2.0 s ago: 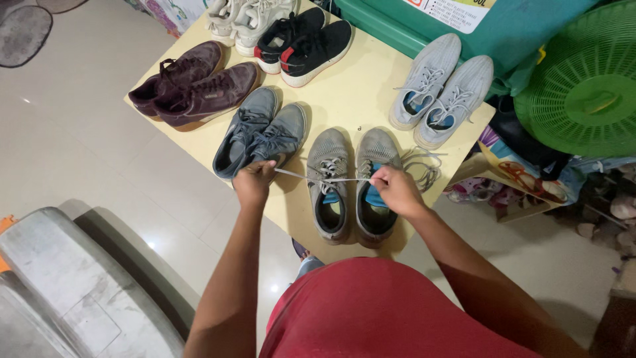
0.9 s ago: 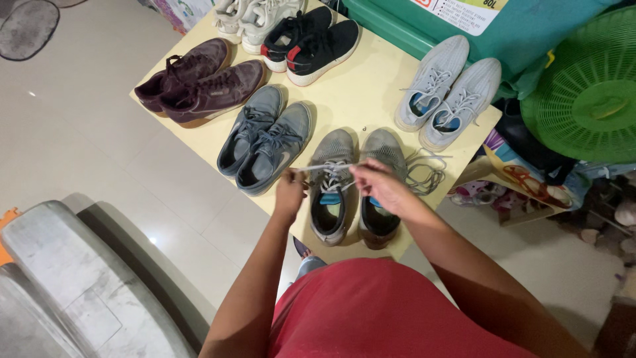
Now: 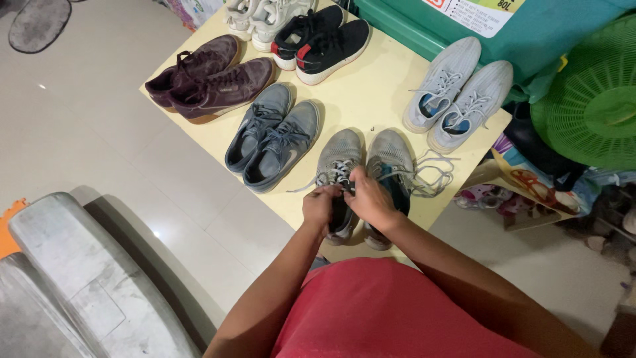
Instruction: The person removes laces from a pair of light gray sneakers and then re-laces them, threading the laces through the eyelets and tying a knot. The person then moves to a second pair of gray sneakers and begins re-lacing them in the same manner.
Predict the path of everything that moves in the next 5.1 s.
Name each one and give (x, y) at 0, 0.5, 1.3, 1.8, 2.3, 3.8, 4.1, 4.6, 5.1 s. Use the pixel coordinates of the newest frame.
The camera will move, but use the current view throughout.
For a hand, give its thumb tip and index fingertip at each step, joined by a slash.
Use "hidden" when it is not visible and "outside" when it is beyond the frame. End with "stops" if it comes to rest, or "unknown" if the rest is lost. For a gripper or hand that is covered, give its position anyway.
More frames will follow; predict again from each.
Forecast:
left hand: (332, 189)/(339, 189) (299, 168)/(297, 177) (330, 194)/(317, 183) (328, 192)/(321, 191) (325, 192)/(320, 192) (343, 188)/(344, 181) (330, 180)/(329, 177) (348, 193)/(346, 183) (292, 167)/(293, 166)
right hand: (345, 193)/(355, 176) (353, 190)/(363, 179) (342, 186)/(339, 182) (365, 182)/(359, 172) (355, 184)/(355, 185) (350, 193)/(361, 179) (353, 191)/(361, 180) stops

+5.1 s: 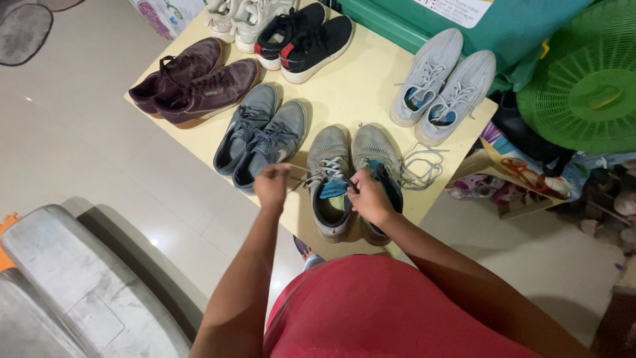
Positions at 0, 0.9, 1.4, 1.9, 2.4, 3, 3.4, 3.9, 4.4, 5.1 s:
light gray shoelace: (322, 172) (334, 173) (327, 170) (348, 173) (340, 170) (334, 169) (332, 167) (335, 167) (341, 168) (335, 168)
left hand: (285, 169)/(286, 168) (313, 189)/(307, 190) (318, 190)/(312, 190) (310, 187)/(305, 188) (328, 185)/(329, 174) (318, 186)/(324, 177) (329, 182)/(325, 178) (323, 180)/(323, 176) (331, 174)/(326, 174) (330, 182)/(327, 181)
right hand: (350, 190)/(356, 182) (360, 173)/(367, 170) (331, 184)/(333, 185) (405, 150)/(412, 152) (346, 186)/(355, 178) (341, 208)/(341, 192) (348, 202)/(349, 189) (351, 195)/(350, 183) stops

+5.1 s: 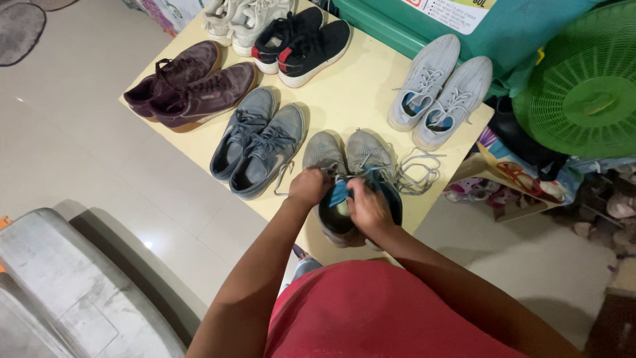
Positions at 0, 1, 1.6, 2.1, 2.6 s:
light gray shoelace: (334, 171) (322, 175) (335, 170) (313, 175) (315, 167)
left hand: (329, 185)/(326, 183) (301, 174)/(297, 172) (324, 170)/(324, 167) (269, 168)/(266, 171) (317, 171)/(319, 167)
right hand: (348, 198)/(351, 186) (354, 184)/(360, 181) (356, 184)/(363, 181) (351, 183)/(357, 180) (351, 187)/(359, 180)

